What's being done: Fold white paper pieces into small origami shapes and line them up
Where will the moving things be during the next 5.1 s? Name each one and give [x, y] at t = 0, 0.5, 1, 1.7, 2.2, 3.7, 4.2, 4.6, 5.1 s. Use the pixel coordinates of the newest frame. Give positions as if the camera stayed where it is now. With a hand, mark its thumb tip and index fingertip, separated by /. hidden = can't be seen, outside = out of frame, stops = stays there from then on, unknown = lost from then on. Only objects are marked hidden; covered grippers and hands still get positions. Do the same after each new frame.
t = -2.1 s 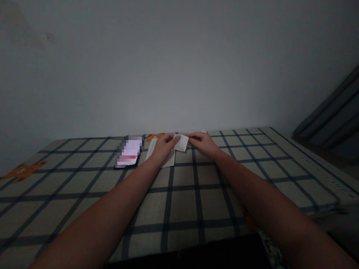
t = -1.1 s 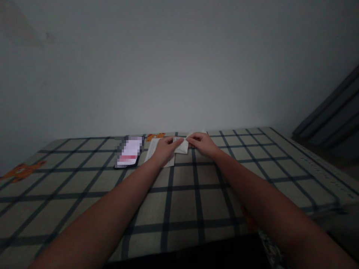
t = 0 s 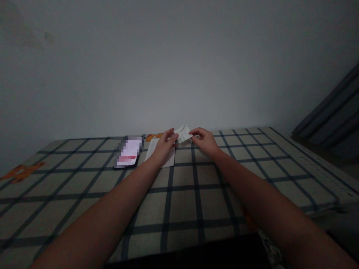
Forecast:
small folded white paper: [183, 134] [183, 139] [184, 141] [186, 146] [187, 139] [184, 146] stops
left hand: [177, 135]/[176, 129] [182, 141]/[179, 131] [181, 141]/[182, 136] [184, 141]/[184, 140] [186, 145]/[186, 143] [184, 142]/[184, 144] [183, 142]/[183, 146] [182, 140]/[183, 141] [181, 140]/[183, 139]
right hand: [192, 138]/[189, 134] [188, 137]/[190, 137] [188, 139]/[189, 138] [187, 140]/[189, 141] [189, 139]/[188, 136] [188, 142]/[186, 142] [187, 142]/[186, 142] [186, 144]/[183, 142] [188, 139]/[187, 142]

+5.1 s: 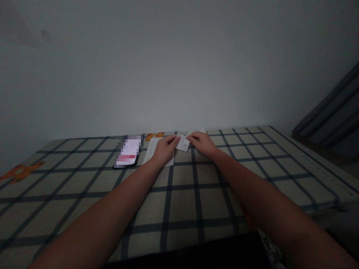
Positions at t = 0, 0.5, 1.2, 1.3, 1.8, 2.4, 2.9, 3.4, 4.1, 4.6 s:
small folded white paper: [183, 143] [182, 146] [184, 142] [186, 141] [185, 141] [184, 140] [186, 141] [185, 140] [182, 135] [181, 136]

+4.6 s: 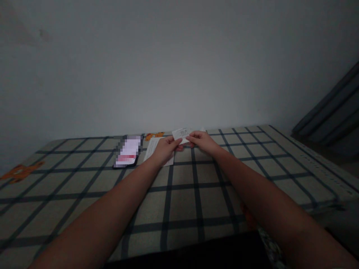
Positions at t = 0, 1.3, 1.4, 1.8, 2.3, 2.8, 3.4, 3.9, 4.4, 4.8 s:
small folded white paper: [181, 135] [180, 141] [180, 141] [182, 142] [186, 143] [186, 146] [185, 142] [186, 144] [188, 143] [188, 141]
right hand: [187, 139]/[188, 141] [183, 150]/[180, 144] [184, 149]/[181, 146] [185, 141]/[184, 143] [187, 138]/[187, 141] [186, 140]/[187, 139] [188, 136]/[188, 140] [187, 137]/[189, 141] [189, 135]/[188, 141] [186, 141]/[184, 142]

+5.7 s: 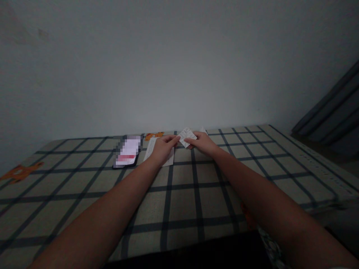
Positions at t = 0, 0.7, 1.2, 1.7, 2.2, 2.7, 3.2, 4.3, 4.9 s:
small folded white paper: [187, 137] [186, 135] [185, 135] [184, 133] [182, 130] [182, 134] [180, 135] [180, 136] [185, 137]
right hand: [185, 140]/[185, 139] [184, 142]/[185, 147] [183, 144]/[185, 151] [184, 144]/[186, 149] [188, 136]/[190, 142] [188, 136]/[192, 144] [187, 137]/[191, 144] [188, 135]/[187, 139] [191, 136]/[189, 134]

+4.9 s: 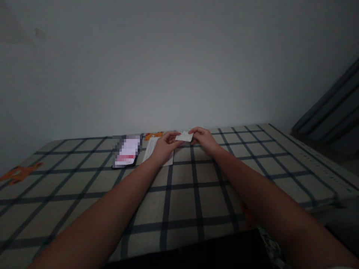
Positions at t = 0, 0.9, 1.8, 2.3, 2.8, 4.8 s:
small folded white paper: [185, 137] [184, 135] [184, 143] [182, 139] [183, 138] [177, 140]
right hand: [191, 135]/[189, 134] [189, 134]/[190, 136] [186, 138]/[185, 137] [186, 136]/[184, 138] [185, 138]/[186, 142] [183, 147]/[188, 151]

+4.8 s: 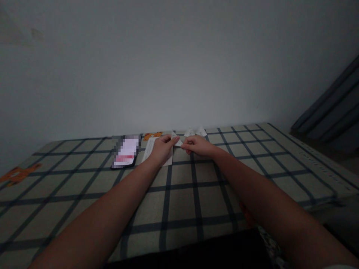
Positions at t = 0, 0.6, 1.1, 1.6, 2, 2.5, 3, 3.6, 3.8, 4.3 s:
left hand: [179, 139]/[179, 140] [176, 136]/[176, 137] [172, 133]/[175, 134] [172, 132]/[174, 135] [176, 134]/[177, 137] [182, 140]/[181, 142] [179, 137]/[181, 137] [179, 137]/[180, 137] [182, 140]/[182, 136] [182, 143]/[182, 135]
right hand: [182, 147]/[187, 151] [182, 147]/[186, 151] [182, 148]/[186, 151] [182, 148]/[186, 152] [183, 145]/[187, 149] [183, 143]/[183, 145] [184, 138]/[185, 142] stops

